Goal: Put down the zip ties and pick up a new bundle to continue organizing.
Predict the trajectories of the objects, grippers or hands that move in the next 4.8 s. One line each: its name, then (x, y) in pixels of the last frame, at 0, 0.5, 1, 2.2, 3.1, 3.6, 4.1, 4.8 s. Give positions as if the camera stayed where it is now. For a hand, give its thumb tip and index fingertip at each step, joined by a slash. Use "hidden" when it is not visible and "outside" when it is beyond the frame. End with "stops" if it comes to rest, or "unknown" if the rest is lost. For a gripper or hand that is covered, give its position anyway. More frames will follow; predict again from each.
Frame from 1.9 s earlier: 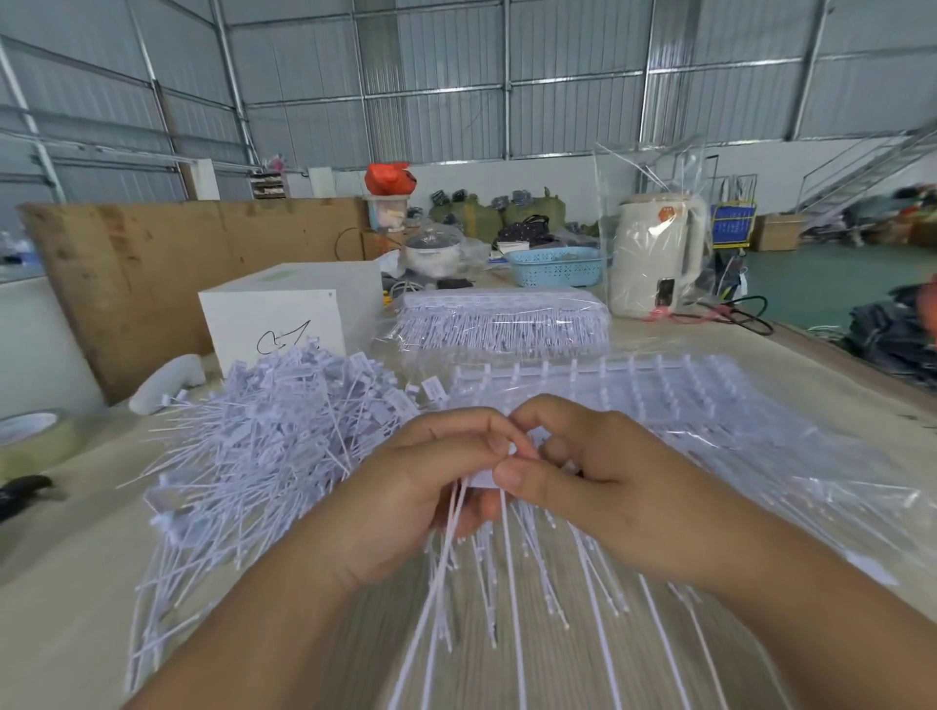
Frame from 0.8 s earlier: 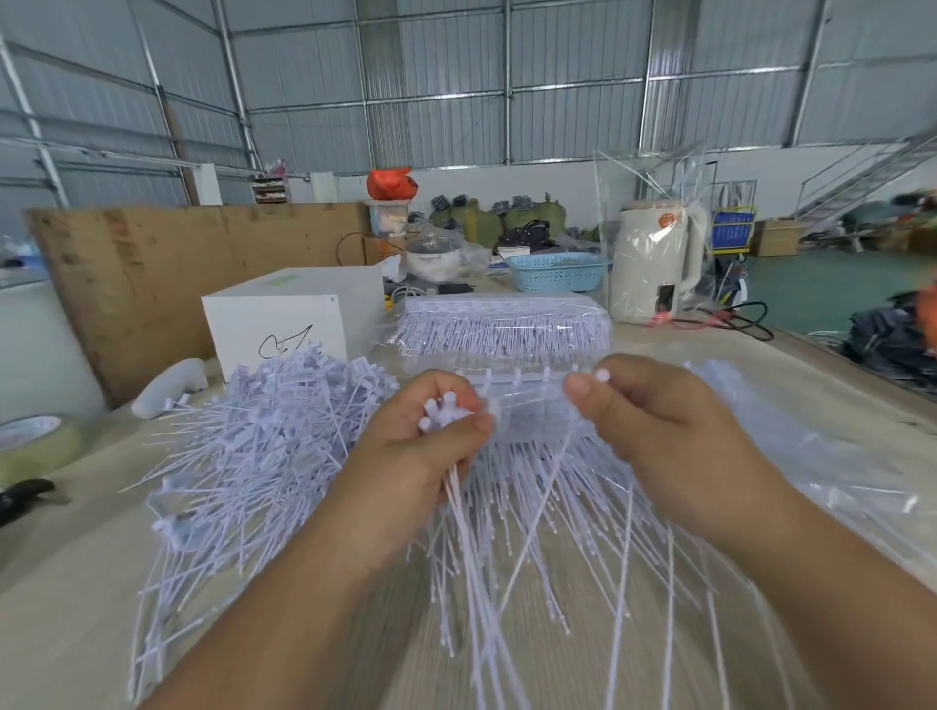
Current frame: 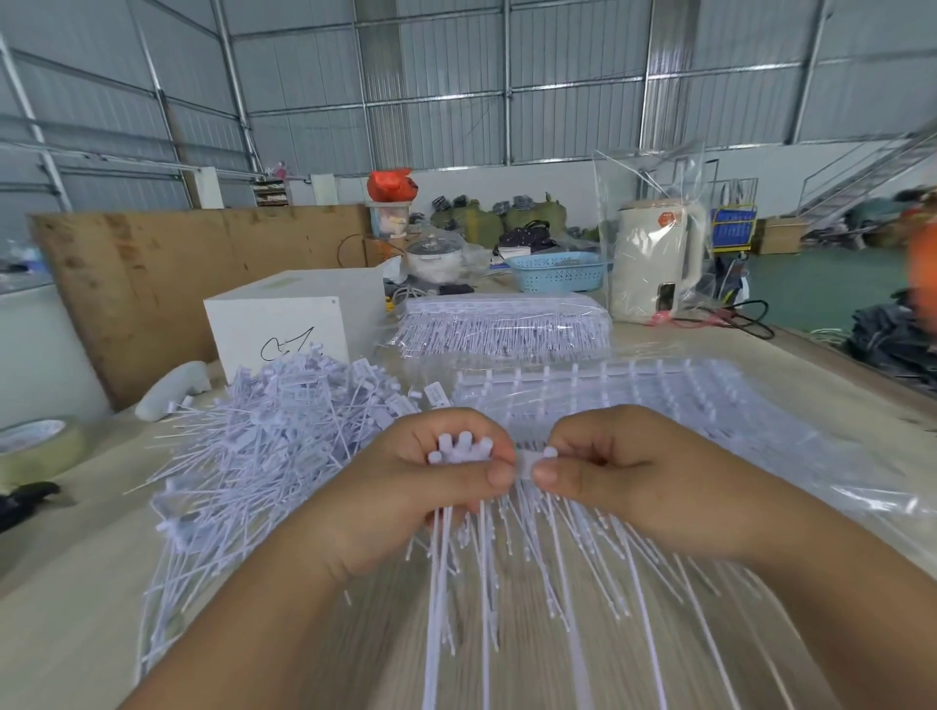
bundle of white zip ties: (471, 483) (461, 455) (481, 480) (489, 489) (472, 472) (473, 460) (494, 469) (488, 468)
left hand: (518, 491)/(516, 472) (487, 398)/(488, 409) (522, 440)/(525, 435) (508, 500)/(552, 474) (510, 453)/(505, 448) (510, 410)/(507, 411) (528, 470)/(546, 386) (532, 452)/(523, 418)
right hand: (529, 463)/(597, 489) (561, 360)/(604, 420) (502, 467)/(544, 495) (502, 471)/(505, 436) (520, 450)/(568, 475) (622, 315)/(627, 386) (520, 455)/(522, 400) (501, 471)/(512, 425)

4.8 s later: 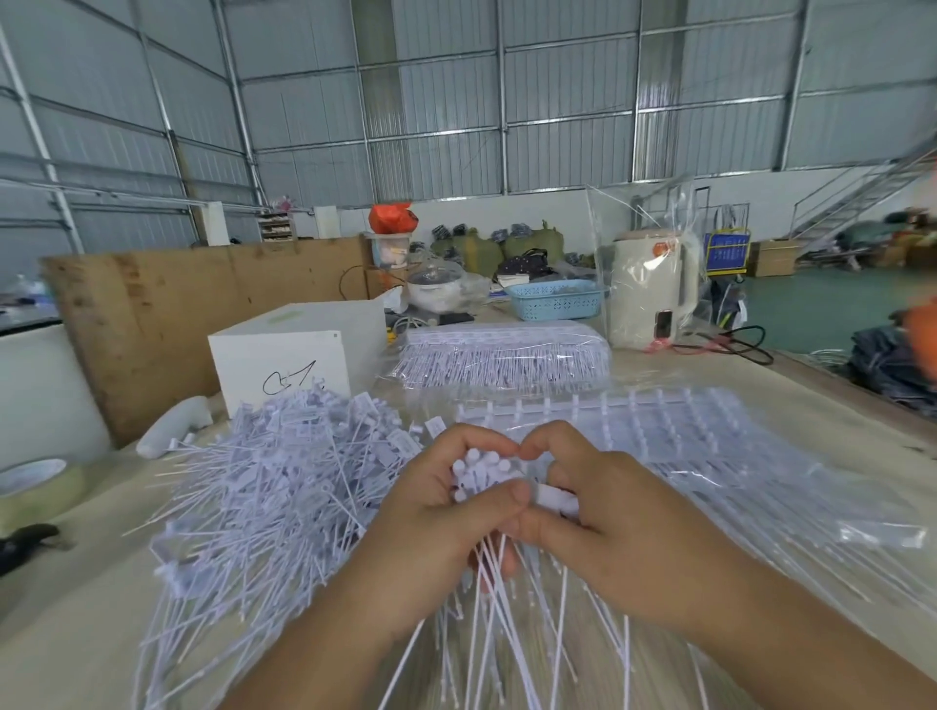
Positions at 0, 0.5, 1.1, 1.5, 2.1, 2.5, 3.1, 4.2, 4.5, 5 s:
bundle of white zip ties: (490, 512) (471, 507) (471, 510) (475, 516) (471, 506) (472, 510) (453, 502) (435, 519) (446, 519) (419, 521)
left hand: (534, 496)/(524, 460) (506, 466)/(488, 461) (479, 455)/(473, 450) (485, 474)/(476, 458) (492, 454)/(497, 436) (526, 481)/(502, 436) (473, 451)/(457, 438) (441, 442)/(424, 439) (447, 447)/(442, 433) (406, 445)/(383, 432)
right hand: (504, 516)/(514, 466) (511, 502)/(564, 531) (511, 454)/(539, 503) (504, 466)/(547, 509) (515, 460)/(533, 515) (513, 452)/(546, 510) (515, 489)/(527, 507) (488, 501)/(524, 521) (499, 504)/(541, 522) (506, 471)/(557, 507)

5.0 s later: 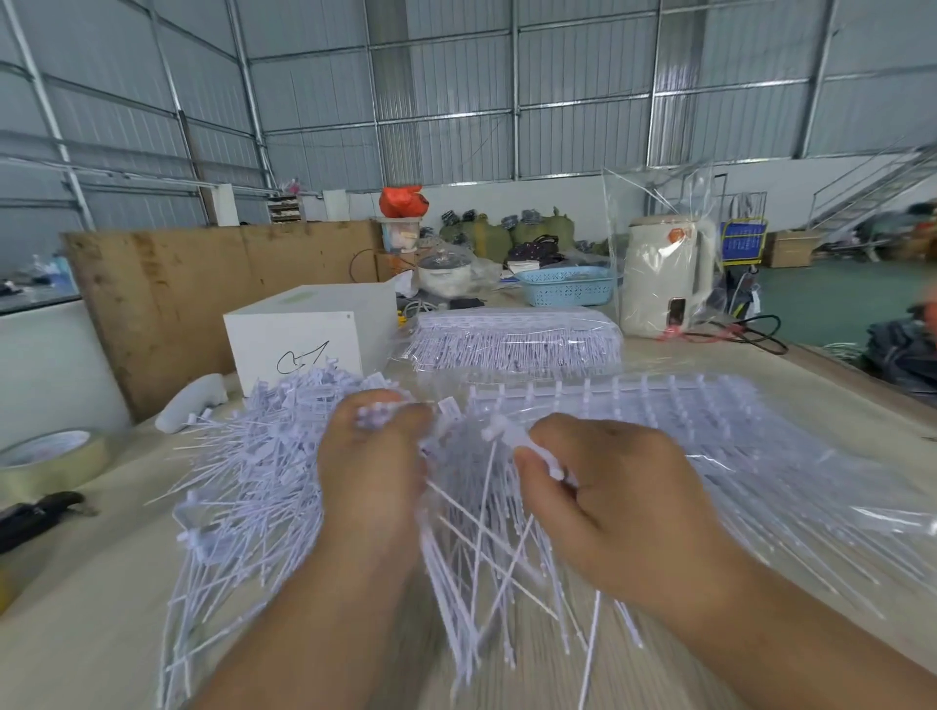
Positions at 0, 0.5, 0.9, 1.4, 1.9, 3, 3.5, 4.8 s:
bundle of white zip ties: (439, 490) (482, 475) (492, 492) (467, 486) (405, 478) (465, 487) (492, 490) (423, 408)
left hand: (424, 420)/(403, 406) (506, 434)/(493, 408) (549, 497)/(526, 426) (495, 437)/(483, 428) (416, 397)/(409, 394) (489, 428)/(482, 416) (542, 431)/(533, 424) (445, 399)/(463, 437)
right hand: (527, 443)/(577, 478) (526, 469)/(547, 480) (523, 481)/(520, 456) (524, 469)/(565, 504) (557, 412)/(589, 461) (523, 442)/(556, 494) (544, 429)/(544, 476) (490, 501)/(481, 503)

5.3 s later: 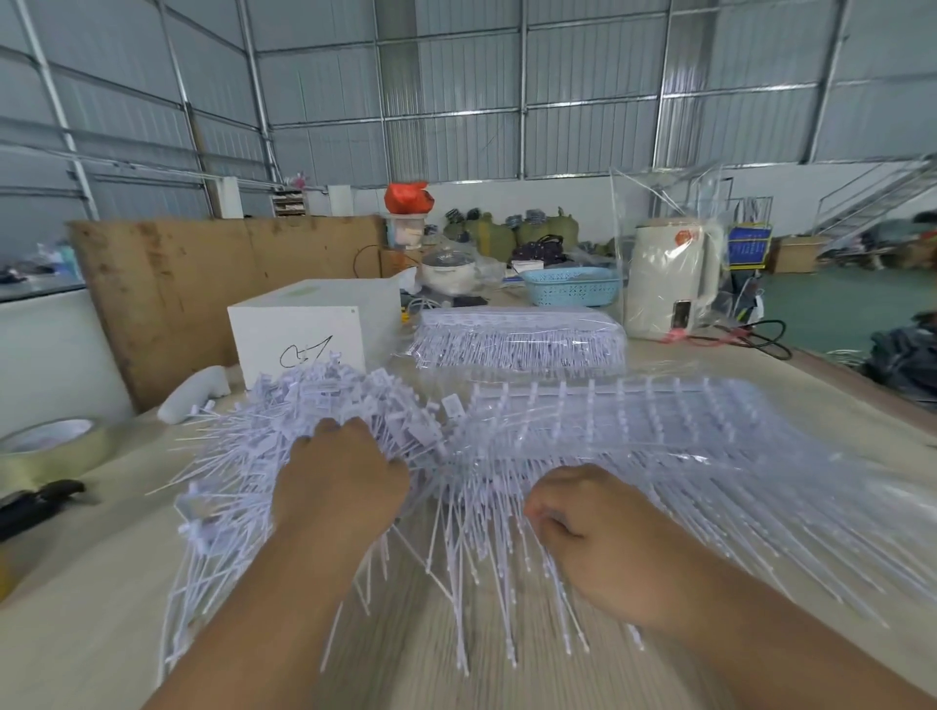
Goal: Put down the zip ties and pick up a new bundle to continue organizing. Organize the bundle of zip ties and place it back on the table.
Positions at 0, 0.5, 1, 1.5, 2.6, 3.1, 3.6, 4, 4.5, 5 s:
strip of white tag zip ties: hidden hidden (591, 509) (573, 514) (574, 529) (567, 495) (574, 517) (581, 509) (573, 496) (572, 500)
left hand: (391, 449)/(358, 447) (443, 452)/(428, 435) (462, 479)/(480, 471) (497, 482)/(496, 490) (486, 481)/(515, 462) (481, 518)/(527, 490) (459, 432)/(494, 442) (457, 379)/(458, 441) (411, 372)/(412, 431) (509, 467)/(526, 443)
right hand: (542, 511)/(532, 536) (534, 526)/(554, 557) (545, 514)/(537, 514) (537, 518)/(533, 514) (534, 476)/(523, 491) (537, 444)/(533, 462) (513, 478)/(508, 485) (487, 461)/(489, 444) (504, 463)/(537, 483) (512, 433)/(510, 349)

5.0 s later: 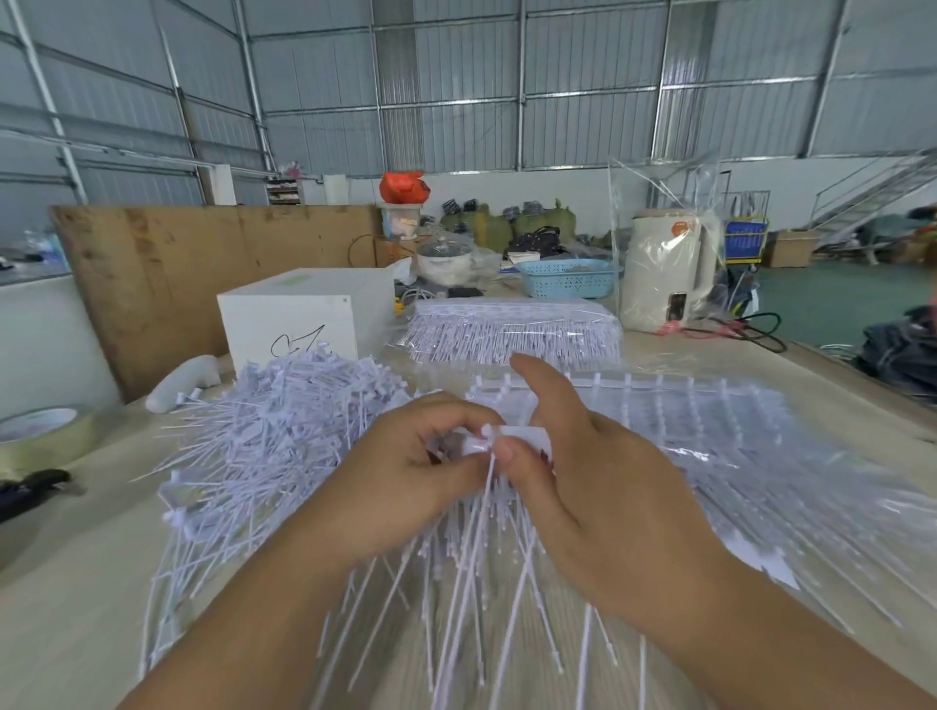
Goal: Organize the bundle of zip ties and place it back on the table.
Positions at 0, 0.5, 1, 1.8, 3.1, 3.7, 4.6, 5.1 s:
strip of white tag zip ties: (564, 490) (523, 452) (524, 410) (538, 455) (566, 444) (538, 429) (574, 458) (603, 482)
left hand: (500, 457)/(518, 433) (393, 411)/(399, 382) (377, 420)/(400, 402) (456, 446)/(475, 449) (497, 433)/(487, 400) (502, 430)/(487, 419) (471, 444)/(486, 437) (502, 453)/(520, 462)
right hand: (502, 422)/(502, 336) (514, 446)/(515, 396) (622, 422)/(602, 399) (532, 422)/(531, 434) (518, 432)/(540, 434) (575, 407)/(577, 438) (501, 465)/(494, 411) (521, 475)/(536, 479)

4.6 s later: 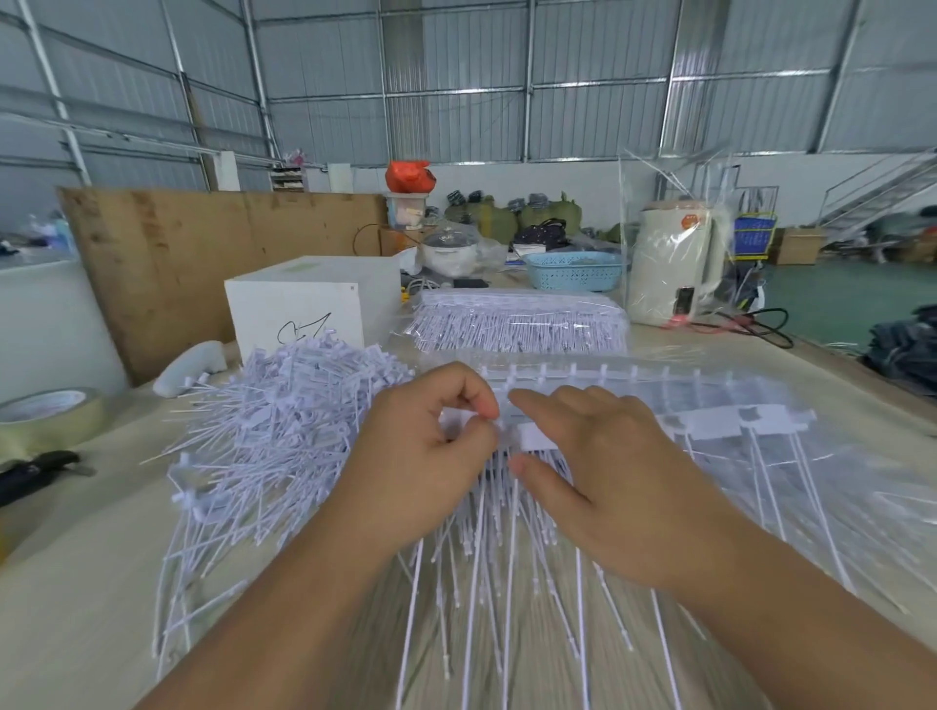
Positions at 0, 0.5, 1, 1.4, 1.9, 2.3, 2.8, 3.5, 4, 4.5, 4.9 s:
strip of white tag zip ties: (586, 447) (615, 471) (655, 427) (622, 480) (611, 477) (619, 471) (620, 442) (612, 459) (608, 469) (609, 450) (610, 467)
left hand: (483, 430)/(498, 423) (513, 440)/(532, 449) (474, 394)/(481, 379) (519, 441)/(557, 435) (555, 484)/(564, 444) (525, 428)/(540, 438) (508, 387)/(541, 391) (517, 438)/(562, 418) (554, 484)/(561, 467) (503, 407)/(516, 413) (509, 419)/(520, 412)
right hand: (513, 451)/(505, 399) (532, 462)/(547, 467) (563, 385)/(593, 421) (519, 473)/(543, 479) (527, 469)/(548, 469) (548, 447)/(587, 481) (549, 402)/(588, 447) (535, 427)/(544, 455) (524, 441)/(521, 419) (581, 406)/(562, 381) (533, 445)/(553, 470)

